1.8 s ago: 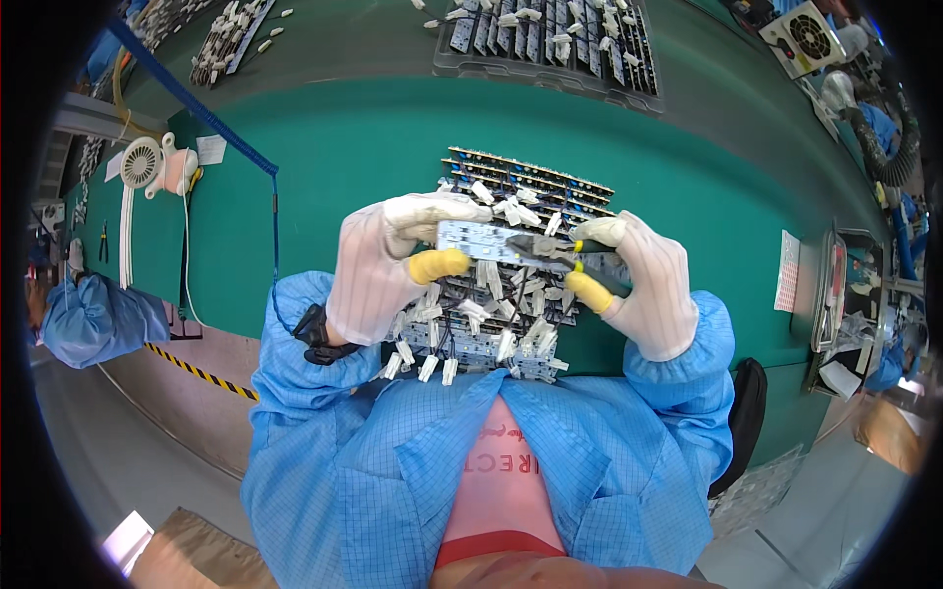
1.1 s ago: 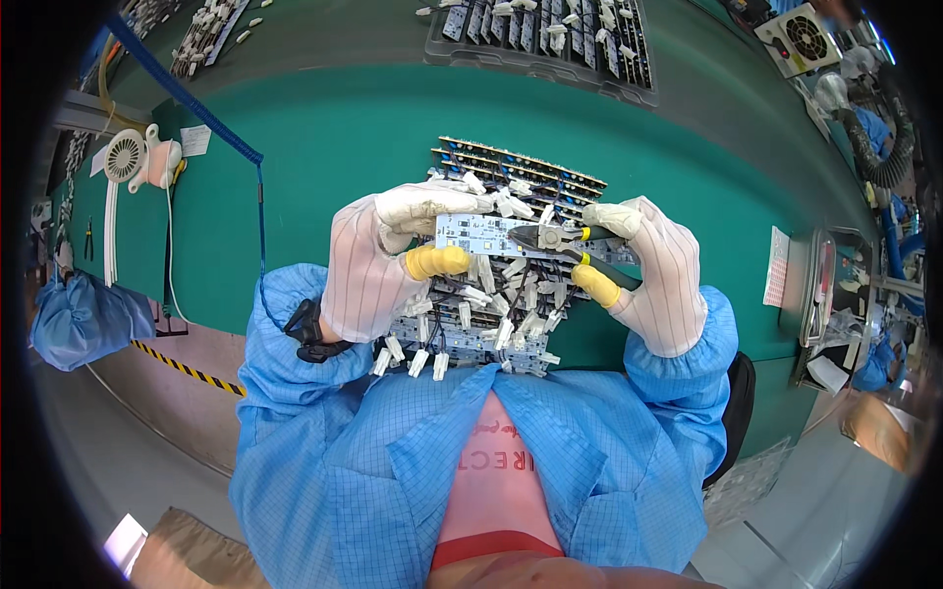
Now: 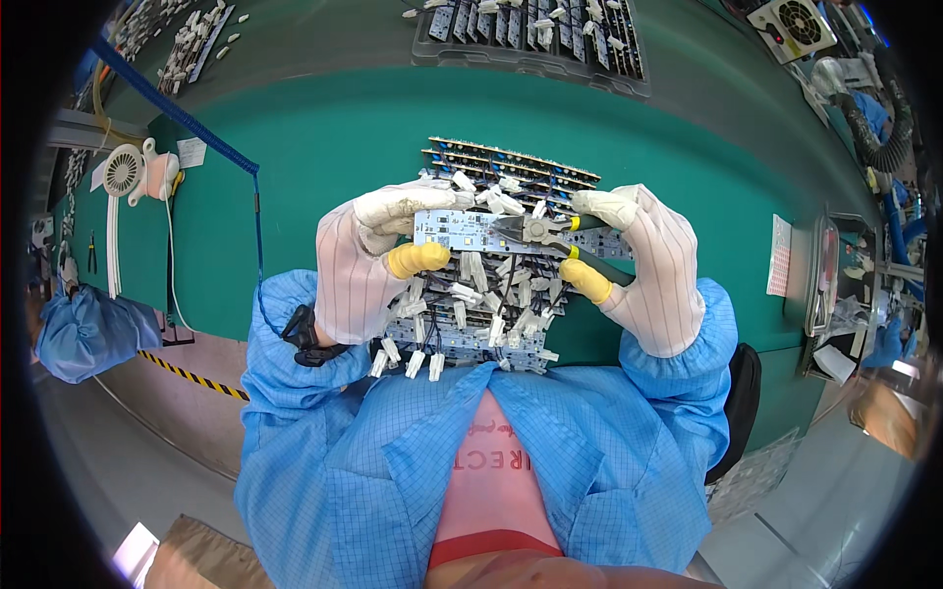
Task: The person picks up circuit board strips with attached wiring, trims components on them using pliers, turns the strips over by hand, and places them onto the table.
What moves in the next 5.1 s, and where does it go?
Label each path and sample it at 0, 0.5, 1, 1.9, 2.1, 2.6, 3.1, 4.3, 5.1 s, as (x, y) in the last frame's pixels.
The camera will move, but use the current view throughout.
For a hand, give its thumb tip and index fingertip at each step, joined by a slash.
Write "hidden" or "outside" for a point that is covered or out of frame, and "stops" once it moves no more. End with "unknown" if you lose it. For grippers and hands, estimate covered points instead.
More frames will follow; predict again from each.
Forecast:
cutting pliers with black and yellow handles: (563, 234) (580, 216) (687, 194) hidden hidden (715, 211) stops
white circuit board strip with wires: (519, 234) (519, 235) (505, 219) (502, 226) (487, 224) (483, 236) (483, 228) (485, 219) (481, 208)
left hand: (450, 254)/(442, 198) (445, 252)/(437, 196) (364, 226)/(388, 175) (383, 269)/(384, 207) (361, 257)/(360, 195) (342, 249)/(342, 200) (332, 224)/(347, 184) (330, 213)/(327, 164) (358, 200)/(345, 146)
right hand: (563, 274)/(585, 206) (578, 247)/(596, 201) (663, 208)/(694, 172) (684, 224)/(665, 184) (673, 235)/(653, 185) (653, 250)/(651, 200) (653, 246)/(630, 205) (639, 259)/(628, 190) (646, 253)/(635, 195)

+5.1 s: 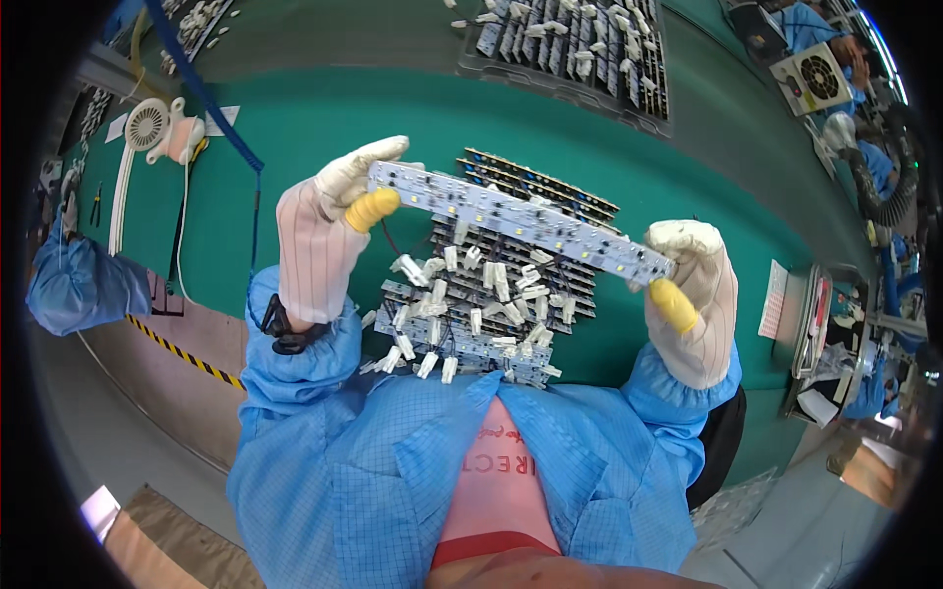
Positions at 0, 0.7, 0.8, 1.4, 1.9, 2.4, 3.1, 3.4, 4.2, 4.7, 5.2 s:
white circuit board strip with wires: (523, 222) (526, 223) (527, 221) (521, 222) (527, 214) (515, 211) (518, 218) (525, 209) (295, 162) stops
white circuit board strip with wires: (544, 174) (544, 174) (544, 174) (544, 174) (544, 174) (544, 174) (544, 174) (544, 174) (544, 174) (554, 163) (547, 215)
left hand: (405, 196)/(395, 142) (406, 212)/(415, 166) (403, 205)/(410, 158) (392, 220)/(401, 164) (400, 170)/(399, 136) (380, 181)/(382, 134) (388, 185)/(408, 150) (365, 158)/(394, 152) (233, 148)/(243, 141) (435, 161)/(459, 152) (437, 194)/(455, 179)
right hand: (666, 281)/(656, 229) (684, 277)/(660, 211) (682, 281)/(660, 217) (682, 260)/(657, 216) (662, 285)/(642, 227) (640, 259)/(631, 220) (647, 257)/(620, 253) (683, 258)/(628, 235) (642, 195)/(638, 177) (642, 202)/(638, 194) (659, 242)/(669, 219)

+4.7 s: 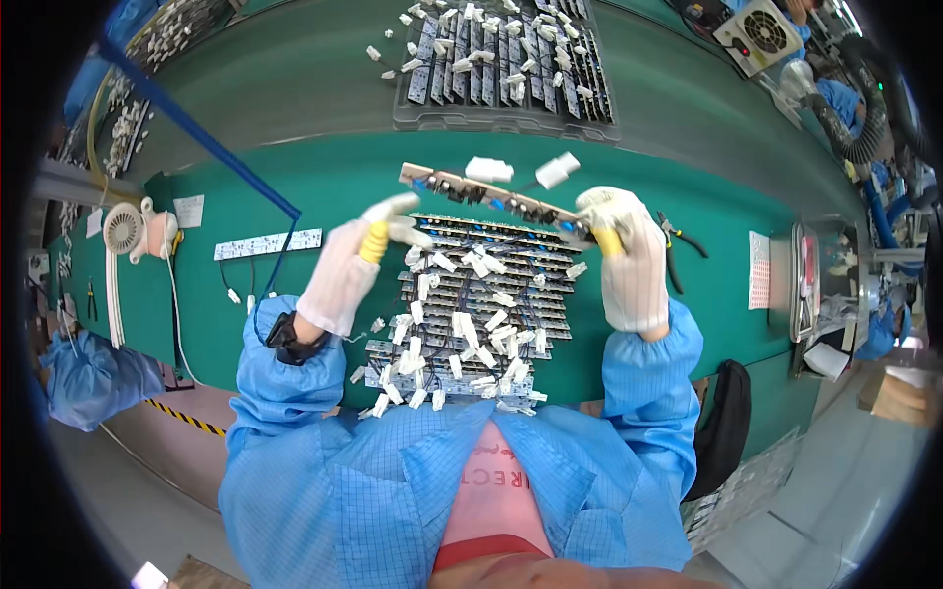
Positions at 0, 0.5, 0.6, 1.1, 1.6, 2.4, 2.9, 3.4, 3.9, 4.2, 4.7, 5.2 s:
white circuit board strip with wires: (501, 202) (494, 265) (503, 266) (511, 290) (496, 291) (476, 289) (463, 287) (466, 284) (452, 294) (455, 286) (466, 284) (474, 297)
left hand: (387, 229)/(410, 210) (383, 278)/(405, 247) (391, 293)/(413, 250) (425, 338)/(410, 266) (410, 343)/(396, 268) (371, 302)/(358, 250) (345, 279)/(338, 229) (348, 268)/(356, 235) (329, 288)/(332, 249) (330, 275)/(345, 248) (354, 306)/(349, 245) (376, 337)/(363, 271)
right hand: (594, 222)/(589, 214) (607, 269)/(615, 242) (625, 261)/(620, 222) (636, 271)/(620, 240) (638, 282)/(624, 238) (612, 303)/(603, 262) (596, 329)/(586, 274) (600, 328)/(585, 279) (598, 317)/(576, 274) (602, 312)/(573, 273) (607, 304)/(587, 257) (620, 293)/(602, 244)

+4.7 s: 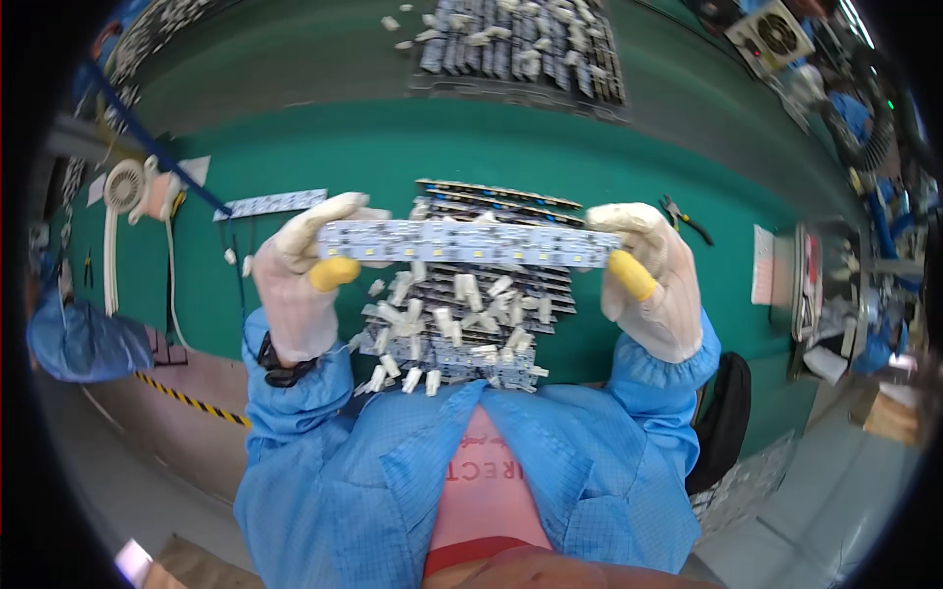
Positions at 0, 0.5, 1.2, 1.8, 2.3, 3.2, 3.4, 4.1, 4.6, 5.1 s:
white circuit board strip with wires: (471, 243) (468, 257) (470, 249) (469, 243) (461, 236) (468, 228) (466, 233) (480, 223) (474, 235) (471, 225)
left hand: (353, 254)/(352, 196) (374, 287)/(365, 220) (333, 230)/(352, 194) (339, 235)/(340, 183) (361, 246)/(361, 189) (356, 209)/(356, 170) (349, 194)/(352, 164) (350, 211)/(361, 193) (353, 216)/(354, 192) (329, 200)/(340, 186)
right hand: (618, 263)/(596, 220) (632, 251)/(612, 208) (603, 286)/(588, 236) (600, 271)/(589, 222) (604, 244)/(592, 217) (598, 261)/(595, 207) (592, 272)/(576, 225) (607, 240)/(589, 239) (594, 269)/(578, 260) (623, 243)/(578, 245)

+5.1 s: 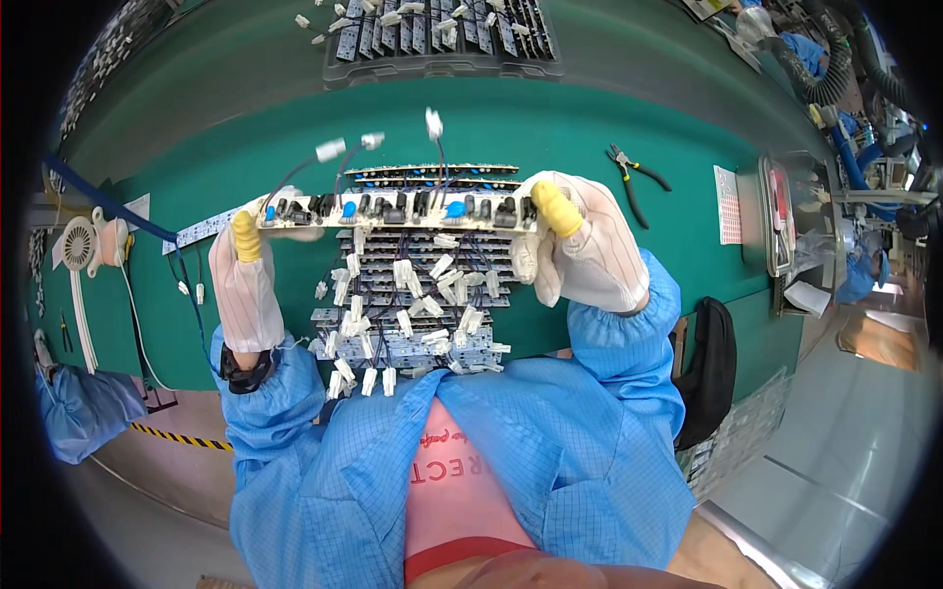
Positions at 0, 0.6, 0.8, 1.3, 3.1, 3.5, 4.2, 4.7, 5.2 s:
cutting pliers with black and yellow handles: (631, 171) (631, 171) (631, 171) (631, 171) (631, 171) (631, 171) (631, 171) (485, 242) (481, 241)
white circuit board strip with wires: (393, 211) (424, 212) (401, 198) (221, 226) (208, 228) stops
white circuit board strip with wires: (432, 168) (432, 168) (432, 168) (433, 169) (370, 247) (378, 242) (430, 228) (431, 250) (432, 252)
left hand: (256, 213)/(269, 196) (267, 241)/(285, 210) (228, 241)/(278, 188) (169, 230)/(170, 215) (280, 296)/(281, 224) (276, 284)/(283, 226) (296, 238)/(290, 218) (335, 278)/(336, 229) (343, 276)/(345, 231)
right hand: (557, 201)/(513, 211) (566, 176)/(530, 196) (540, 192)/(525, 153) (511, 163)/(507, 153) (582, 200)/(555, 164) (589, 198)/(544, 190) (637, 199)/(654, 163) (495, 287)/(501, 208) (490, 280)/(492, 210)

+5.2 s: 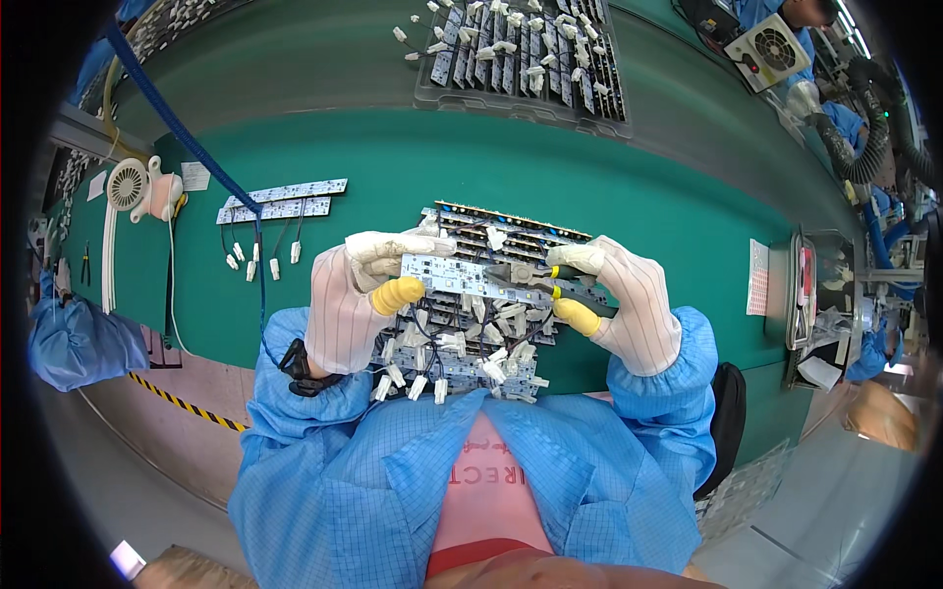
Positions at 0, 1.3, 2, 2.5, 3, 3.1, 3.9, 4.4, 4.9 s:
cutting pliers with black and yellow handles: (550, 280) (605, 218) (647, 236) (667, 246) stops
white circuit board strip with wires: (508, 281) (506, 287) (498, 267) (499, 262) (484, 244) (483, 243) (473, 244) stops
left hand: (428, 287)/(427, 246) (423, 292)/(417, 246) (383, 274)/(382, 228) (374, 269)/(366, 220) (351, 235)/(356, 191) (348, 236)/(353, 187) (342, 232)/(347, 187) (359, 223)/(362, 191) (344, 219)/(352, 183)
right hand: (549, 316)/(562, 254) (601, 242)/(606, 210) (658, 276)/(623, 235) (639, 277)/(623, 240) (596, 262)/(581, 235) (595, 263)/(578, 236) (583, 261)/(563, 234) stops

